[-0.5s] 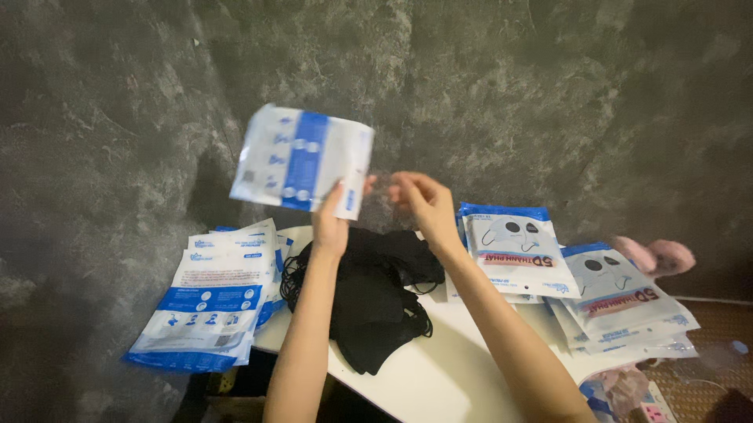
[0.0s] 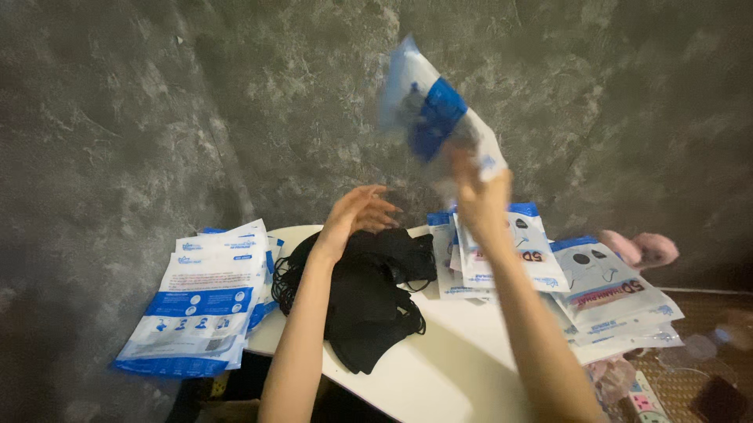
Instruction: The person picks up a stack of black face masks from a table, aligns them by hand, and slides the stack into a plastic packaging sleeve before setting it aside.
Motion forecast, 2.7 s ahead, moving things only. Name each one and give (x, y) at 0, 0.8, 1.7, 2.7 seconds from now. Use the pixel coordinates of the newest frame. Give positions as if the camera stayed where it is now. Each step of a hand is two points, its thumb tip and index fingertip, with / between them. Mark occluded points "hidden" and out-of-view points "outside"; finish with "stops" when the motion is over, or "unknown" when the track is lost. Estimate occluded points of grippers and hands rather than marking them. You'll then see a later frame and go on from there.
filled blue and white mask package: (442, 115) (516, 239) stops
empty blue and white packaging sleeve: (196, 305) (196, 305) (207, 300) (210, 295)
left hand: (374, 193)/(388, 190) (339, 174)/(358, 179) (261, 285)/(210, 279) (371, 228)/(351, 224)
right hand: (451, 150)/(457, 130) (440, 264)/(447, 223) (347, 289)/(337, 249) (354, 294)/(348, 272)

